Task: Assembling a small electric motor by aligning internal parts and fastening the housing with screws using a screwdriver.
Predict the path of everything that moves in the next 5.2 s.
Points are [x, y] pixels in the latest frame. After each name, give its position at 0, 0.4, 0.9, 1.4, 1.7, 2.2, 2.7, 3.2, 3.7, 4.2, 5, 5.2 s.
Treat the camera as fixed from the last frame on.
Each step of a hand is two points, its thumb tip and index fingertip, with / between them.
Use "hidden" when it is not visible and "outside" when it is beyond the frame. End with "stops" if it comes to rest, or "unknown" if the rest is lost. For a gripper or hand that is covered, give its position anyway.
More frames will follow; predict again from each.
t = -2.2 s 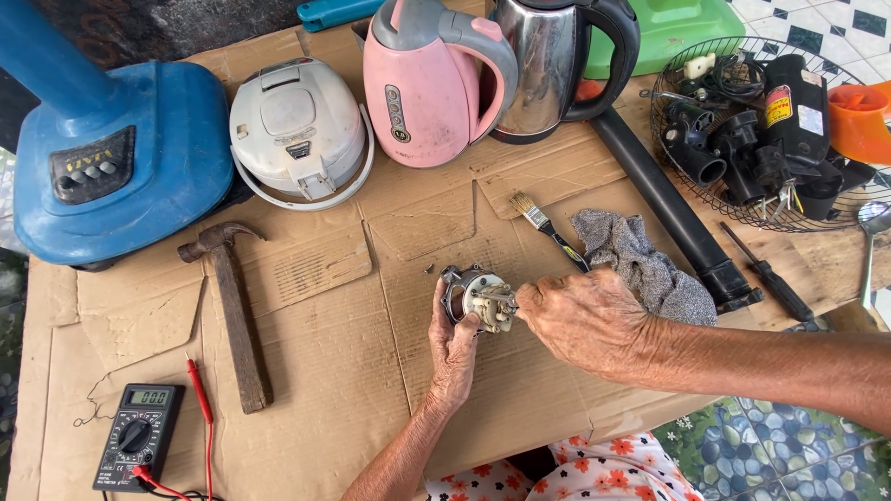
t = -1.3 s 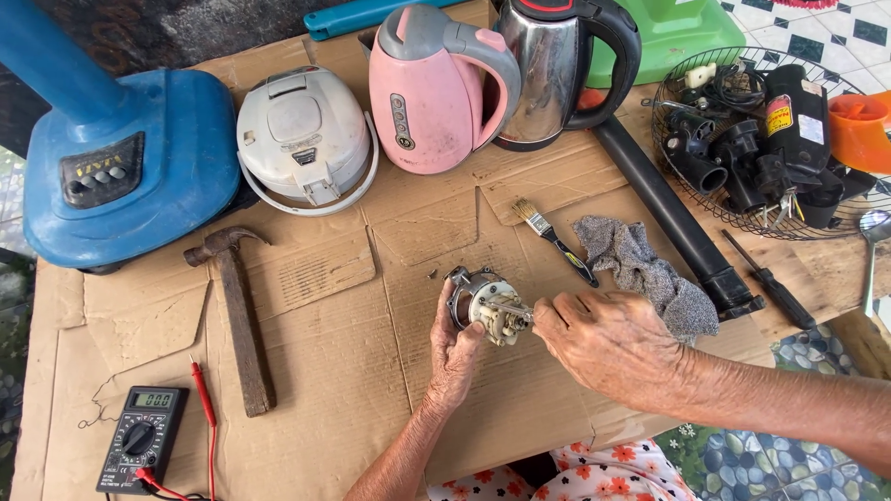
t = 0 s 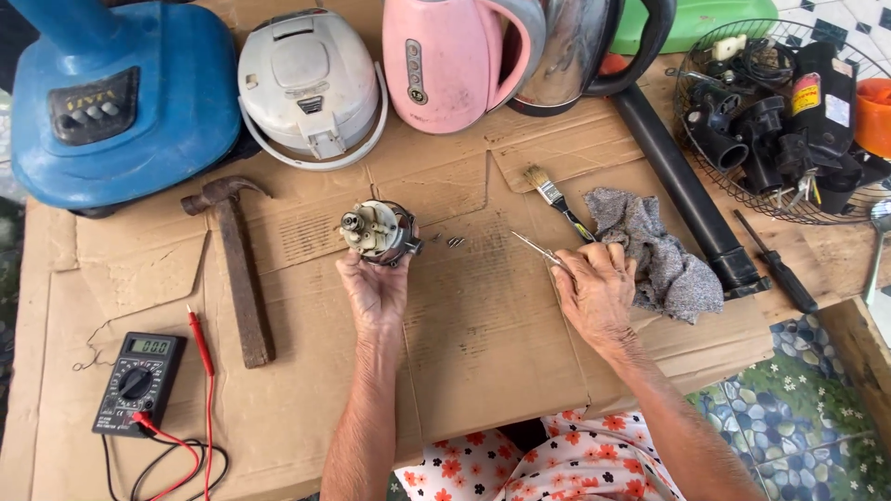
small electric motor with white plastic cap: [379, 231] [396, 231] [419, 240] [435, 260] [434, 267] [436, 271] [382, 250] [373, 246] [369, 244] [364, 240] [349, 233] [347, 236]
left hand: [356, 246]/[365, 221] [370, 247]/[380, 225] [389, 250]/[398, 224] [396, 258]/[407, 222] [397, 249]/[411, 216] [394, 256]/[412, 211] [339, 239]/[363, 207] [331, 241]/[351, 208] [325, 242]/[344, 209] [320, 245]/[340, 212] [303, 252]/[318, 214] [302, 258]/[314, 219]
right hand: [558, 265]/[558, 256] [546, 268]/[552, 246] [467, 275]/[484, 220] [442, 289]/[453, 225] [446, 294]/[453, 229] [451, 296]/[449, 231] [469, 316]/[468, 262] [500, 318]/[494, 289] [499, 319]/[494, 290] [500, 320]/[494, 294] stops

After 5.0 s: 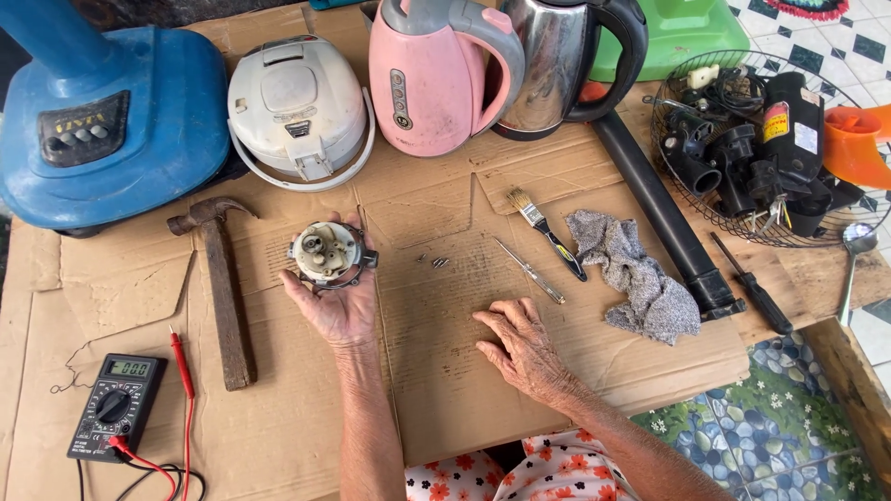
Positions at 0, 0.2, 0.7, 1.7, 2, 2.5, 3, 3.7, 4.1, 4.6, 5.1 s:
small electric motor with white plastic cap: [330, 255] [328, 258] [347, 275] [361, 288] [376, 292] [390, 294] [395, 282] [390, 288] [379, 284] [383, 293] [388, 293]
small dark screw: [420, 259] [420, 259] [420, 259] [433, 265] [437, 267] [460, 277] [465, 268] [438, 255] [408, 269] [391, 288] hidden
left hand: [284, 273]/[300, 236] [283, 279]/[296, 240] [298, 287]/[319, 243] [303, 291]/[338, 241] [318, 283]/[360, 235] [336, 282]/[379, 239] [345, 274]/[382, 235] [351, 289]/[373, 238] [329, 280]/[363, 241] [336, 284]/[362, 240] [347, 285]/[366, 239]
right hand: [481, 343]/[475, 318] [480, 344]/[476, 319] [468, 305]/[459, 284] [420, 262]/[422, 261] [442, 270]/[444, 268] [460, 277]/[460, 276] [470, 269]/[470, 267] [443, 258]/[444, 254] [414, 270]/[415, 266] [391, 287]/[390, 286] [400, 287]/[401, 288]

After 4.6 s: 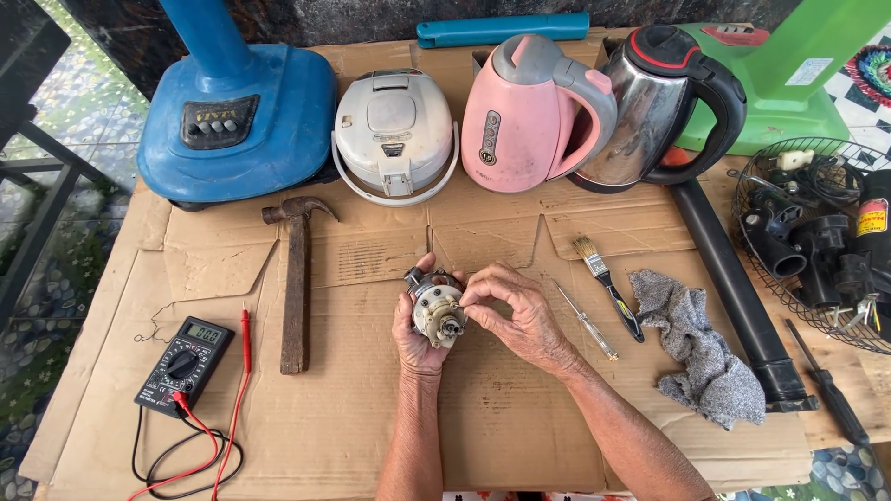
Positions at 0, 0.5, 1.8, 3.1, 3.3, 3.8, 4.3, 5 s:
small electric motor with white plastic cap: [439, 310] [444, 311] [442, 306] [457, 345] [459, 348] [460, 351] stops
left hand: [399, 292]/[428, 256] [409, 295]/[432, 256] [411, 288]/[429, 255] [423, 318]/[454, 298] [426, 322]/[458, 301] [423, 323]/[463, 304] [424, 324]/[465, 305] [418, 330]/[458, 308]
right hand: [460, 304]/[459, 303] [467, 306]/[467, 307] [458, 293]/[460, 293] [478, 333]/[469, 336] [475, 336]/[476, 338] [481, 337]/[481, 342] [481, 337]/[485, 344] [573, 317]/[580, 298]

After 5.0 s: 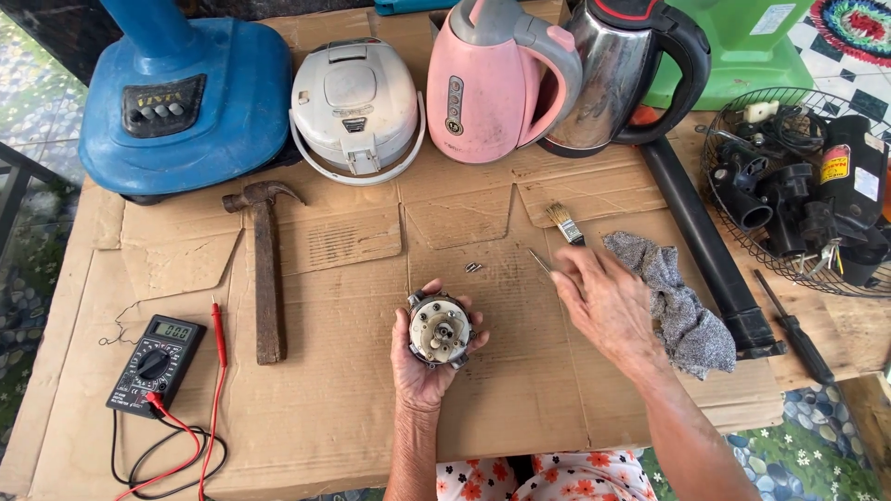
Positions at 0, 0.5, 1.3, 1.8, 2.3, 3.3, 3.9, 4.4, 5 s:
small electric motor with white plastic cap: [440, 330] [457, 356] [431, 279] [422, 253] [428, 257] [430, 264] stops
clear-handled tester screwdriver: [548, 270] [568, 289] [500, 254] [484, 215] [504, 121] [475, 185] [438, 208] [428, 211] [431, 211]
left hand: [399, 309]/[438, 283] [420, 338]/[453, 310] [392, 261]/[423, 233] [386, 236]/[413, 212] [394, 241]/[420, 215] [400, 244]/[427, 216] stops
right hand: [553, 282]/[559, 263] [588, 321]/[594, 313] [508, 261]/[502, 251] [495, 253]/[489, 233] [506, 222]/[518, 213] [476, 248]/[491, 227] [471, 253]/[485, 233] stops

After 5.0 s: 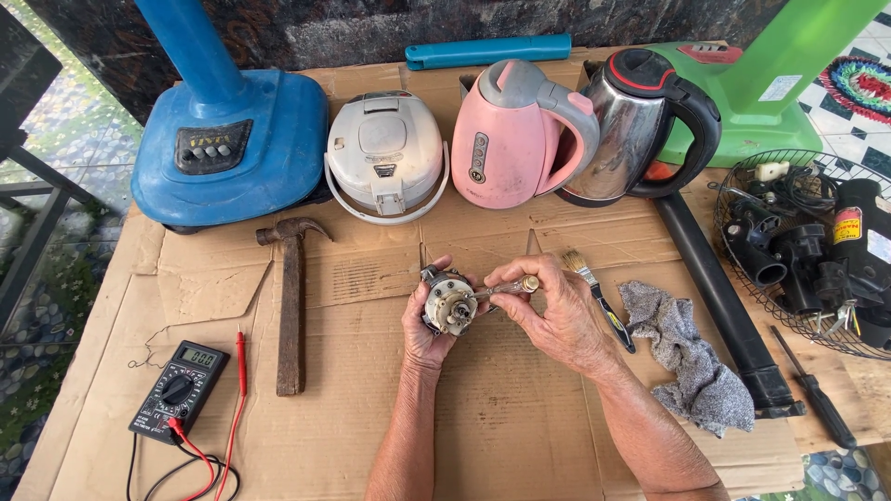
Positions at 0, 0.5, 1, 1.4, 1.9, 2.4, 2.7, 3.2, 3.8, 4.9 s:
small electric motor with white plastic cap: [450, 303] [452, 304] [452, 302] [454, 303] [457, 306] [453, 303] [452, 303] [447, 301] [460, 289] [454, 272]
clear-handled tester screwdriver: [503, 288] [504, 288] [498, 293] [498, 296] [497, 301] [497, 302] [490, 302] [494, 294] [504, 286] [504, 263]
left hand: [421, 283]/[448, 259] [425, 283]/[449, 259] [425, 282]/[450, 258] [428, 282]/[452, 259] [431, 283]/[454, 260] [427, 282]/[451, 259] [424, 282]/[449, 260] [419, 279]/[445, 257] [432, 264]/[456, 242] [431, 253]/[454, 232]
right hand: [494, 295]/[507, 277] [491, 293]/[504, 268] [508, 297]/[492, 279] [498, 301]/[489, 287] [498, 301]/[489, 284] [500, 305]/[487, 287] [496, 304]/[489, 291] [500, 292]/[486, 280] [493, 295]/[499, 278] [503, 275]/[501, 257]

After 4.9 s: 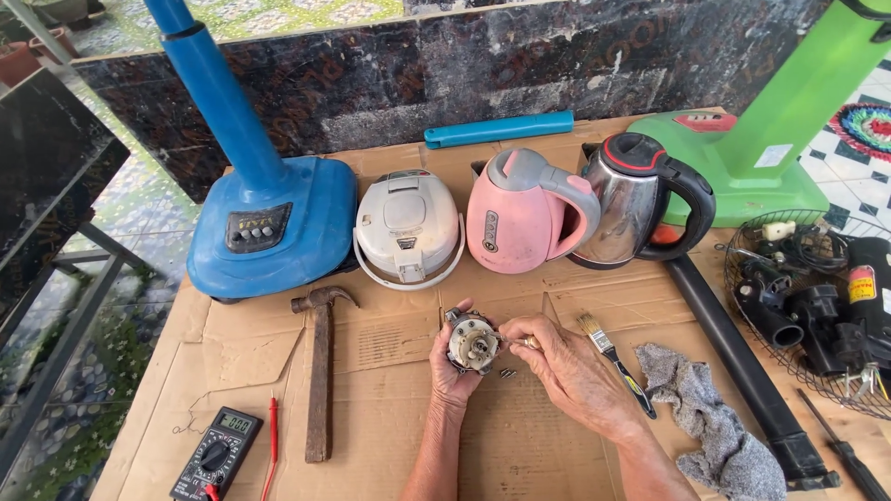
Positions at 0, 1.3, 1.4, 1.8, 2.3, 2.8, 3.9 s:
right hand: [515, 352]/[512, 335] [511, 329]/[512, 309] [512, 328]/[510, 309] [516, 330]/[508, 311] [522, 334]/[515, 317] [518, 342]/[511, 320] [507, 336]/[513, 325]

